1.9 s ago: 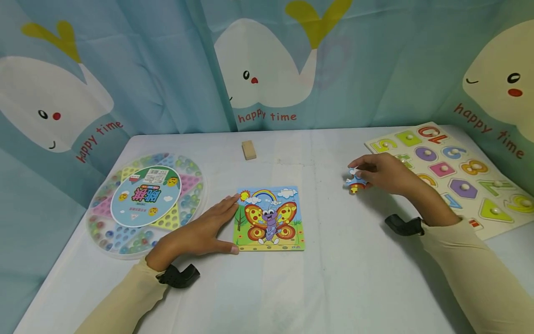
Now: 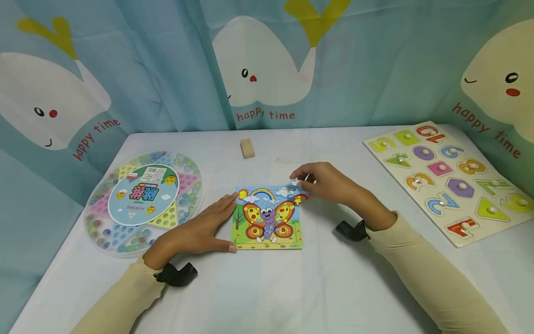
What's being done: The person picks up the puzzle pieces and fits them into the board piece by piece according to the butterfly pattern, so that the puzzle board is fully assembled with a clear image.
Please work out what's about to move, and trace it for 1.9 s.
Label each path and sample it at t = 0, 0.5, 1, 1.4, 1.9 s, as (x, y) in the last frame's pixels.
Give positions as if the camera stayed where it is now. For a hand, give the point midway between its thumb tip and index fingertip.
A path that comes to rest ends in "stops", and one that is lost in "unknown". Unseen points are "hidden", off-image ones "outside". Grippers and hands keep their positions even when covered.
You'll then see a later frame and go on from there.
blue jigsaw puzzle piece: (298, 191) (284, 194) stops
right hand: (305, 183) (291, 188) stops

